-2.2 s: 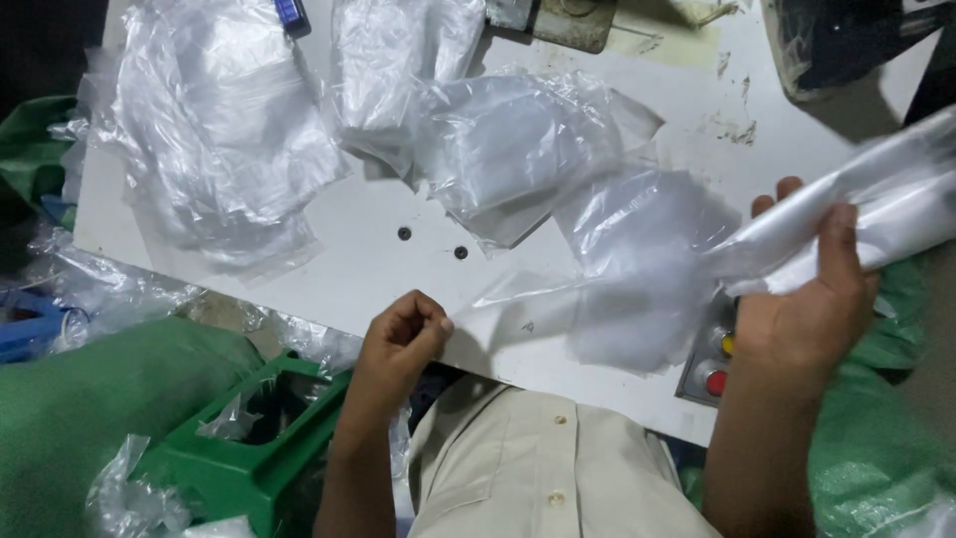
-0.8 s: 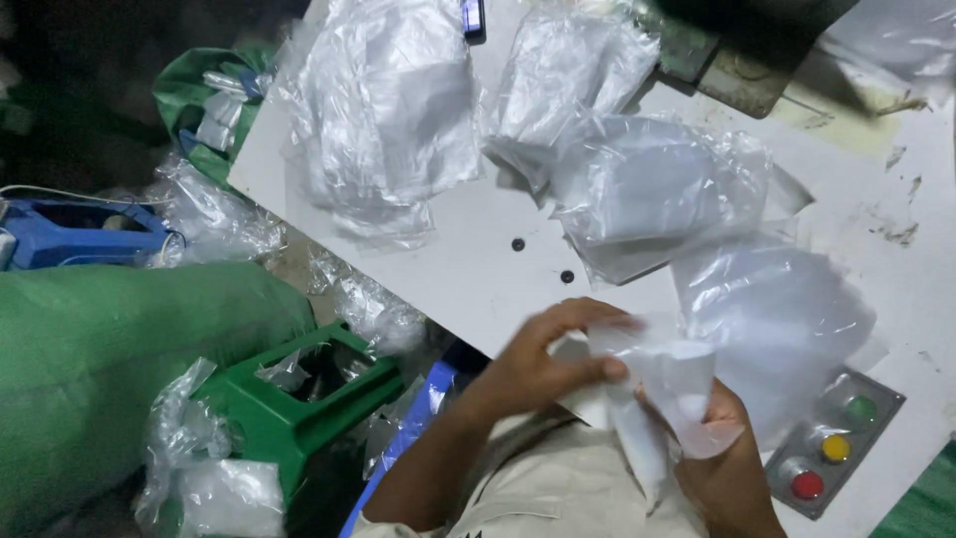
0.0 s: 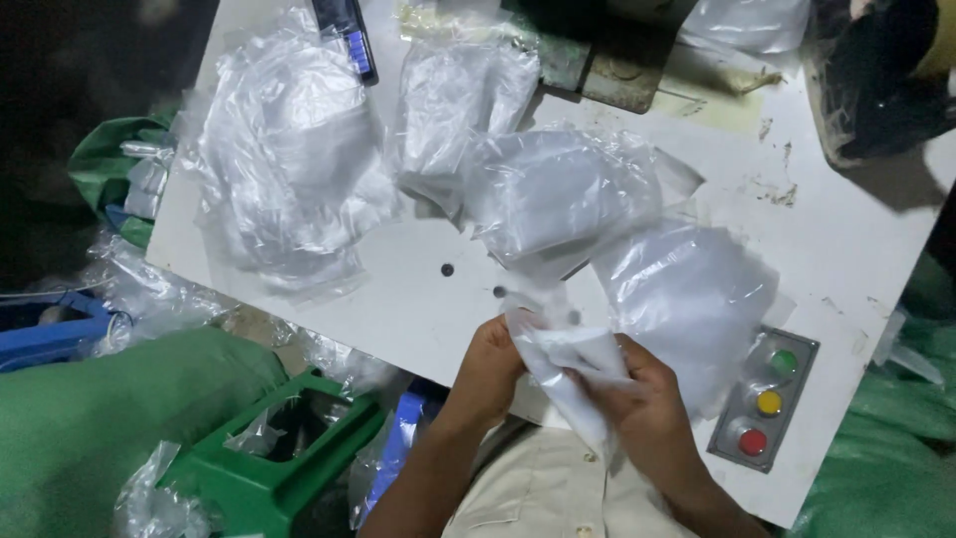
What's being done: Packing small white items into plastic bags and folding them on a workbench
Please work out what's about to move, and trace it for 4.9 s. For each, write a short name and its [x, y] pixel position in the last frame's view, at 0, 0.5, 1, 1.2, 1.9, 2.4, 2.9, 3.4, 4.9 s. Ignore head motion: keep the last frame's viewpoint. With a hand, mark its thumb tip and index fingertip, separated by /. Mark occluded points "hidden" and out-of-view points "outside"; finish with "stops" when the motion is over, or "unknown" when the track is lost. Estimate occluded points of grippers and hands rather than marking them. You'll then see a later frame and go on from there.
stack of white plastic sheets: [571, 374] [569, 348] [589, 366] [576, 345] [560, 283] [567, 185] stops
stack of white plastic sheets: [690, 311] [690, 311] [690, 311] [690, 311] [690, 311] [690, 311] [698, 317] [632, 431] [641, 359]
clear plastic bag: [545, 321] [575, 311] [567, 330] [555, 316] [555, 277] [567, 185] stops
left hand: [539, 324]/[546, 324] [563, 324]/[566, 333] [603, 357]/[596, 343] [595, 336]/[593, 322] [634, 388]/[627, 368] [650, 321]/[606, 276] [679, 303]/[639, 285] [609, 433]/[588, 452] [595, 326]/[597, 326]
right hand: [579, 372]/[574, 344] [604, 395]/[575, 366] [595, 354]/[620, 321] [616, 351]/[628, 310] [635, 381]/[597, 354] [739, 324]/[783, 294] [720, 353]/[815, 313] [673, 450]/[688, 391] [632, 362]/[637, 336]

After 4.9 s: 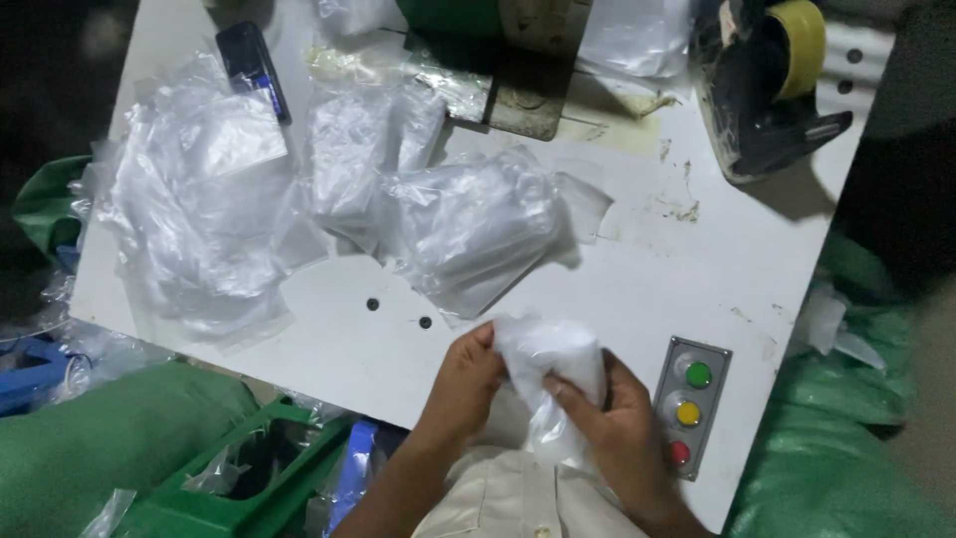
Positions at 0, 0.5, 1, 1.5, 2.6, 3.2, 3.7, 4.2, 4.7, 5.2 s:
stack of white plastic sheets: [478, 227] [478, 227] [478, 227] [478, 227] [478, 227] [478, 227] [478, 227] [478, 227] [478, 227] [589, 326]
stack of white plastic sheets: [556, 381] [568, 335] [554, 318] [598, 312] [553, 407] [545, 358] [546, 331] [608, 354] outside [848, 345]
clear plastic bag: [478, 227] [478, 227] [478, 227] [478, 227] [478, 227] [478, 227] [478, 227] [478, 227] [478, 227] [589, 326]
left hand: [509, 352]/[511, 352] [564, 331]/[576, 335] [596, 341]/[583, 334] [594, 353]/[598, 324] [554, 368]/[546, 363] [538, 375]/[530, 380] [570, 383]/[565, 382] [609, 390]/[618, 388] [483, 215]/[488, 213] [588, 315]/[579, 277]
right hand: [546, 385]/[554, 357] [603, 408]/[588, 358] [615, 382]/[610, 342] [647, 340]/[660, 310] [578, 391]/[583, 373] [817, 158]/[846, 148] [793, 172]/[816, 203] [631, 370]/[656, 354] [943, 418]/outside [595, 381]/[623, 345]

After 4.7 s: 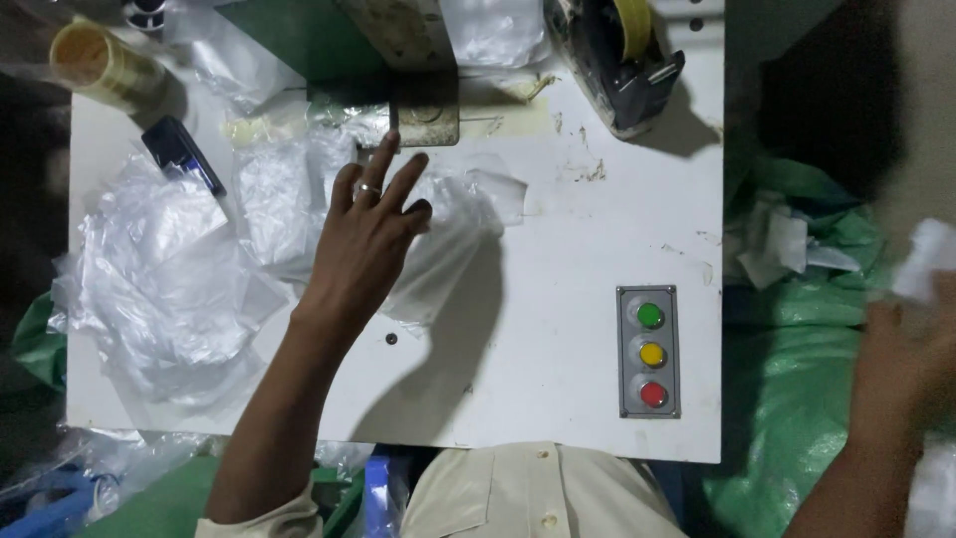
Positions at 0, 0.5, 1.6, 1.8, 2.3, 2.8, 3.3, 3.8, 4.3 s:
stack of white plastic sheets: [426, 232] [541, 305] [522, 355] [526, 375] [518, 398] [517, 398] [398, 250] stops
stack of white plastic sheets: [926, 262] [817, 264] stops
stack of white plastic sheets: [239, 57] [239, 57] [239, 57] [239, 57] [239, 57] [239, 57] [239, 57] [251, 55] [146, 79]
stack of white plastic sheets: [496, 33] [496, 33] [496, 33] [496, 33] [496, 33] [496, 33] [496, 33] [494, 16] [538, 56]
clear plastic bag: [426, 232] [541, 304] [519, 352] [521, 372] [511, 394] [508, 393] hidden hidden hidden
left hand: [414, 231]/[417, 229] [534, 294]/[516, 262] [503, 343]/[494, 327] [511, 366]/[508, 360] [499, 374]/[491, 369] [498, 371]/[486, 366] [300, 169]/[296, 167] [194, 5]/[206, 61] [148, 74]/[70, 59]
right hand: [887, 298]/[938, 273] [559, 353]/[573, 312] [529, 432]/[515, 382] [531, 401]/[537, 340] [524, 390]/[519, 364] [514, 369]/[512, 352] [493, 146]/[506, 106] outside [583, 93]/[617, 73]

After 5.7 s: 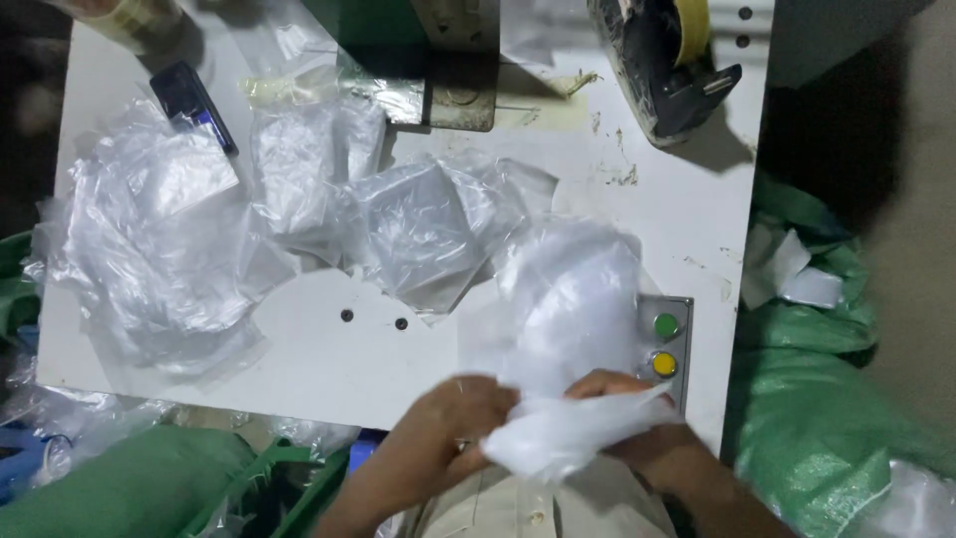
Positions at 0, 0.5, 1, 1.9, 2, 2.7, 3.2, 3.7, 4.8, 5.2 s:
stack of white plastic sheets: [568, 430] [523, 392] [543, 350] [560, 347] [560, 350] [507, 376] [493, 348] [458, 320] [396, 228] [396, 228]
stack of white plastic sheets: [575, 299] [575, 299] [575, 299] [575, 299] [575, 299] [575, 299] [575, 299] [575, 299] [563, 306] [579, 451]
clear plastic bag: hidden hidden hidden [296, 280] [301, 286] [468, 326] [481, 328] [452, 313] [396, 228] [396, 228]
left hand: [523, 454]/[511, 442] [468, 394]/[449, 364] [367, 325]/[369, 327] [273, 285]/[267, 280] [280, 284]/[286, 287] [486, 369]/[475, 372] [469, 330]/[476, 341] [497, 341]/[491, 335] [510, 330]/[523, 294] [514, 454]/[542, 435]
right hand: [576, 442]/[571, 408] [544, 398]/[534, 380] [528, 368]/[531, 328] [551, 348]/[554, 320] [553, 350]/[558, 319] [511, 388]/[508, 346] [524, 384]/[497, 337] [506, 374]/[490, 365] [580, 325]/[609, 274] [594, 433]/[573, 423]

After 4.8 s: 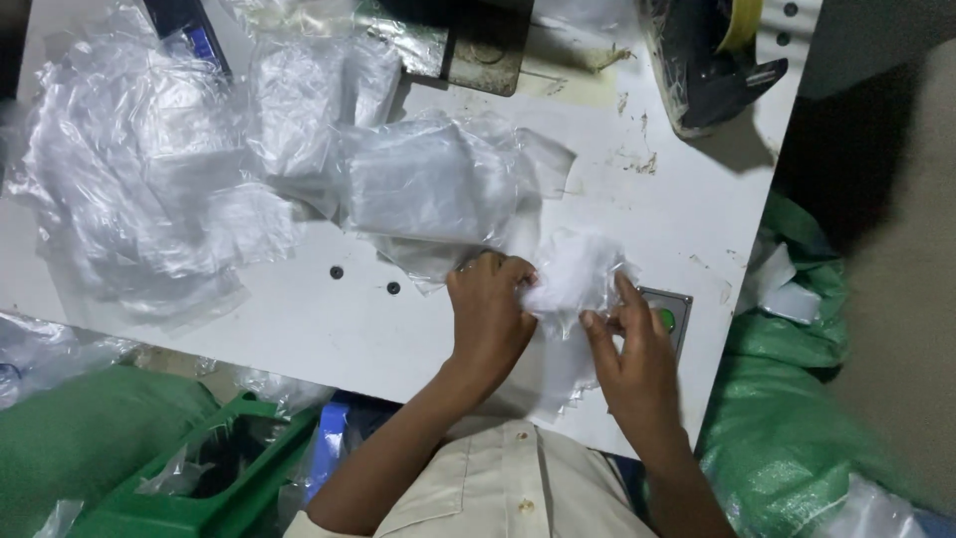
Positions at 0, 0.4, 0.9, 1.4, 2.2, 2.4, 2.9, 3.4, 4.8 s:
stack of white plastic sheets: [571, 299] [570, 446] [530, 383] [541, 326] [570, 320] [494, 353] [505, 336] [535, 328] [546, 295]
clear plastic bag: hidden hidden hidden hidden [265, 245] [424, 298] [483, 303] [514, 315] [546, 296]
left hand: [512, 317]/[530, 281] [507, 442]/[538, 426] [472, 333]/[465, 322] [482, 335]/[483, 306] [301, 274]/[305, 263] [468, 349]/[456, 342] [525, 319]/[517, 327] [585, 351]/[576, 337] [529, 293]/[527, 284]
right hand: [588, 320]/[621, 272] [582, 429]/[561, 417] [548, 406]/[541, 397] [528, 356]/[530, 324] [553, 343]/[572, 315] [497, 369]/[498, 352] [539, 389]/[516, 353] [563, 384]/[552, 360] [524, 390]/[532, 344]

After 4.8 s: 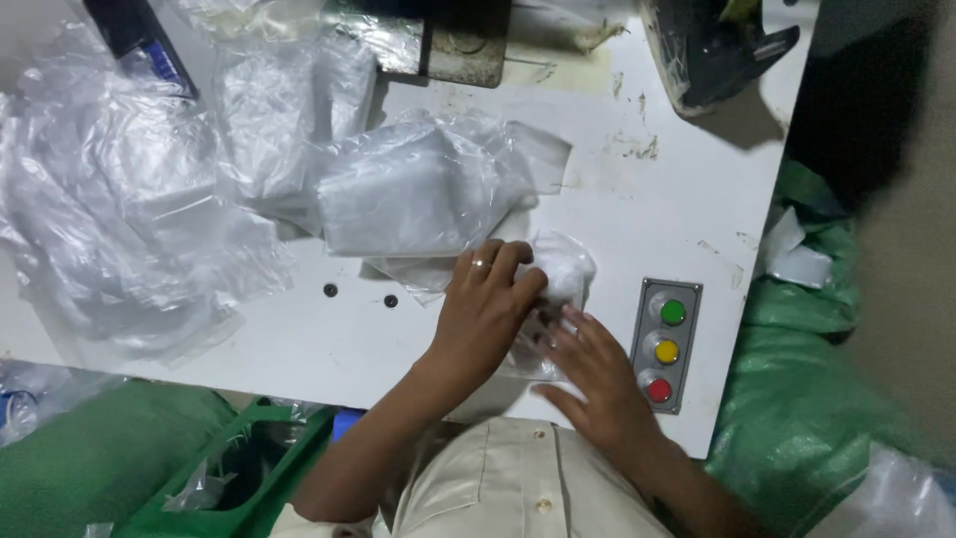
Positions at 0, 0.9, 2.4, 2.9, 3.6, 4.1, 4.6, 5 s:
stack of white plastic sheets: [396, 194] [396, 194] [396, 194] [396, 194] [396, 194] [523, 279] [545, 303] [533, 289]
stack of white plastic sheets: [550, 291] [532, 376] [564, 308] [765, 316] [702, 343] [807, 244] stops
clear plastic bag: [396, 194] [396, 194] [396, 194] [396, 194] [396, 194] [523, 279] [545, 303] [533, 289]
clear plastic bag: [550, 291] [532, 376] [564, 308] [765, 316] [702, 343] [807, 244] stops
left hand: [532, 291]/[530, 281] [517, 333]/[504, 329] [565, 357]/[565, 358] [490, 291]/[476, 279] [585, 360]/[583, 355] [532, 310]/[521, 296] [542, 328]/[534, 306] [536, 302]/[519, 274]
right hand: [533, 389]/[538, 342] [548, 342]/[545, 324] [586, 324]/[598, 336] [755, 327]/[793, 313] [702, 360]/[728, 345] [666, 306]/[665, 284] [565, 309]/[574, 284] [525, 403]/[522, 355]

